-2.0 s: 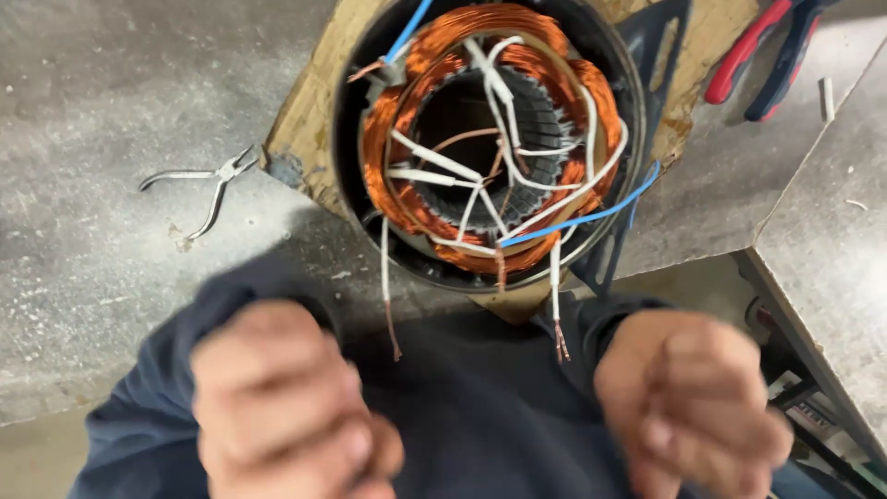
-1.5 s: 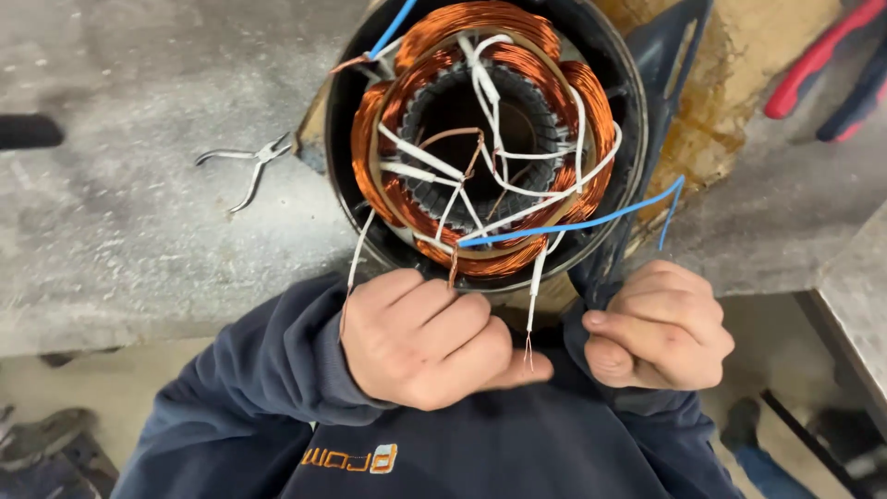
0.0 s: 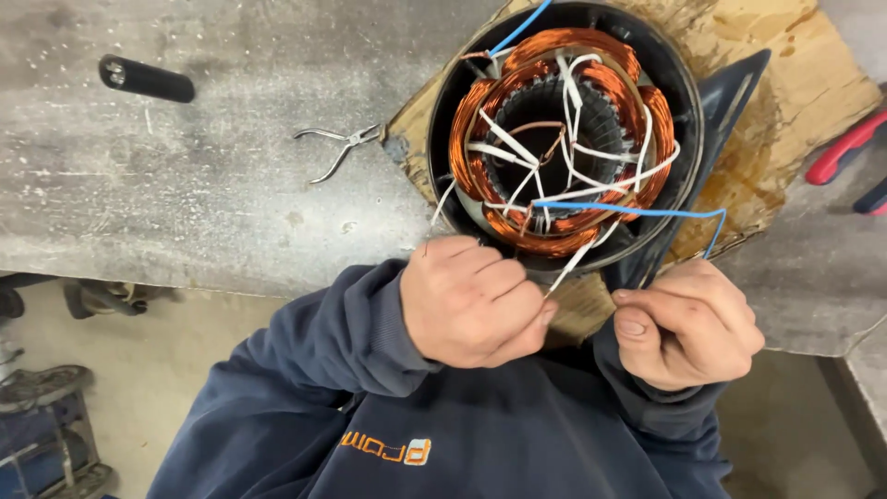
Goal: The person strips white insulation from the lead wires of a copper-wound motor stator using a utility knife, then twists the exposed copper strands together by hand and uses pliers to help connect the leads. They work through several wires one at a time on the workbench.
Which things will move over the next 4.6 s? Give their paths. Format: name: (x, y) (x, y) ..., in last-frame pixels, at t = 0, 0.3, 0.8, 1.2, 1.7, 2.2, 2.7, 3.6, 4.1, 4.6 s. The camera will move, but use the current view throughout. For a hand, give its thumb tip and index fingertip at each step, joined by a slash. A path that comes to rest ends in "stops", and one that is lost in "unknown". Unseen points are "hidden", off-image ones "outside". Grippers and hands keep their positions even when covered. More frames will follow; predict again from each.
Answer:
white-sleeved lead wire: (439, 208) (439, 208) (439, 208) (418, 251) (463, 251) (469, 247) (480, 246) (500, 246) (498, 246) (495, 239)
white-sleeved lead wire: (567, 269) (567, 269) (544, 296) (534, 294) (533, 285) (524, 274) (529, 268) hidden hidden hidden
left hand: (549, 305)/(513, 304) (487, 389)/(433, 376) (354, 219)/(342, 208) (400, 223)/(410, 217) (423, 231)/(450, 228) (444, 244)/(449, 228) (451, 238)/(466, 225) (488, 251)/(483, 229) (478, 241)/(486, 228) (474, 226)/(484, 214)
right hand: (618, 297)/(635, 285) (628, 309)/(649, 287) (559, 300)/(570, 287) (553, 292)/(560, 277) (544, 295)/(552, 279) (532, 276)/(547, 270) (532, 277)/(529, 260) (528, 265)/(531, 252) (536, 252)/(545, 263) (539, 261)/(527, 250)

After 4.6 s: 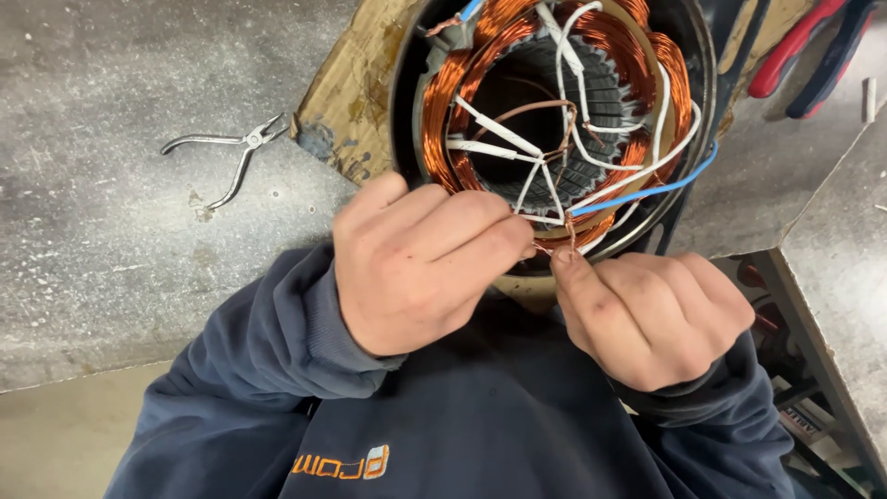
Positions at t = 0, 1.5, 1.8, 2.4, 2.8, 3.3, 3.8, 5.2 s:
white-sleeved lead wire: (538, 248) hidden hidden hidden hidden hidden (555, 214) hidden
white-sleeved lead wire: hidden hidden hidden (606, 249) (606, 243) (607, 236) (608, 229) hidden
blue lead wire: (651, 191) (651, 191) (651, 191) (651, 191) (651, 191) (651, 191) (621, 163) (683, 163)
left hand: (508, 240)/(523, 226) (560, 234)/(562, 202) (511, 259)/(520, 255) (531, 236)/(520, 239) (536, 231)/(522, 235) (550, 202)/(536, 199) (552, 194)/(555, 177) (545, 227)/(560, 221)
right hand: (574, 253)/(567, 247) (561, 271)/(559, 233) (581, 272)/(582, 250) (632, 283)/(646, 237) (601, 266)/(596, 221) (609, 226)/(622, 189) (636, 172)/(653, 133) (633, 240)/(649, 261)

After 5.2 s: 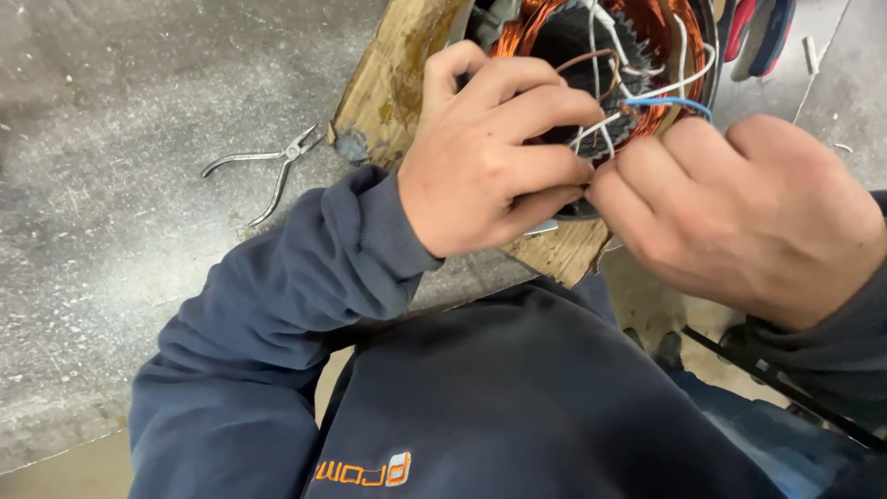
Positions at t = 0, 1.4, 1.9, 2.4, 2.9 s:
left hand: (561, 186)/(577, 172) (535, 205)/(542, 198) (537, 206)/(553, 183) (549, 209)/(550, 191) (536, 200)/(560, 186)
right hand: (645, 181)/(664, 194) (636, 220)/(606, 190) unknown

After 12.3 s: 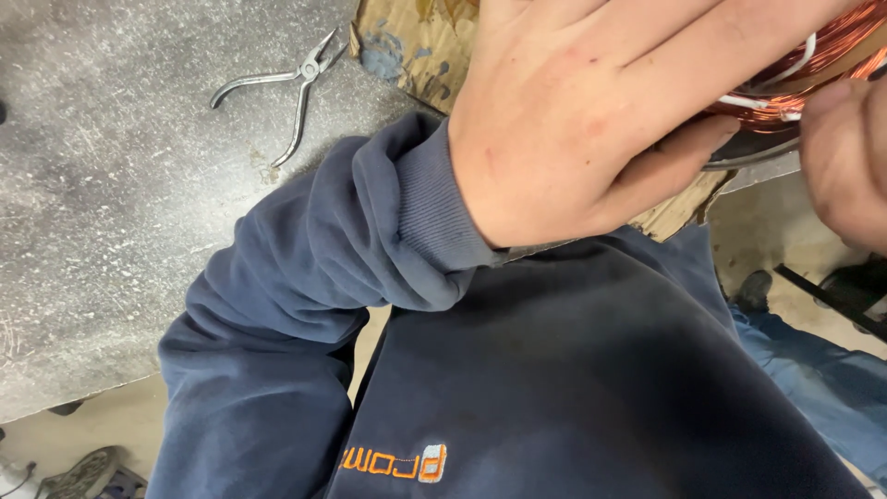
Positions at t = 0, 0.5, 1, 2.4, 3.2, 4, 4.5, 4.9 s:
small silver pliers: (309, 71) (309, 71) (309, 71) (309, 71) (338, 86) (708, 252) outside (850, 9)
white-sleeved lead wire: (741, 101) (740, 96) (753, 101) (702, 42) (702, 42) (702, 42) hidden hidden
left hand: (640, 115)/(775, 16) (646, 125)/(780, 22) (643, 121)/(796, 13) (691, 321)/(716, 244) (346, 105)/(313, 91) (695, 267)/(706, 239) (703, 97)/(715, 59) (697, 79)/(678, 87)

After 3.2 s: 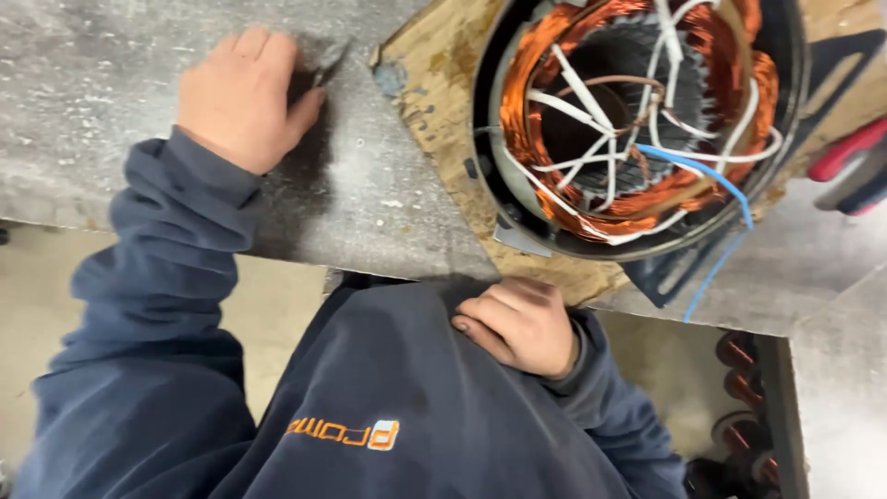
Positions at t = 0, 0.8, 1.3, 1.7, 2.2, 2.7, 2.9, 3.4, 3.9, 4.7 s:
small silver pliers: (319, 73) (526, 346) (710, 370) (627, 207) (614, 216) (593, 240) (599, 238) (585, 231) (638, 216) (605, 249)
left hand: (318, 92)/(292, 65) (504, 350)/(517, 330) (528, 218)/(534, 194) (531, 204)/(515, 202) (522, 207)/(534, 199) (530, 214)/(549, 198) (556, 202)/(569, 191) (563, 199)/(561, 193) (563, 217)/(580, 202) (562, 229)/(582, 215)
right hand: (456, 321)/(466, 312) (489, 332)/(516, 280) (734, 295)/(713, 264) (704, 145)/(698, 59) (691, 163)/(651, 70) (645, 248)/(686, 157) (598, 262)/(696, 182) (586, 268)/(679, 209) (719, 149)/(731, 86) (646, 241)/(661, 156)

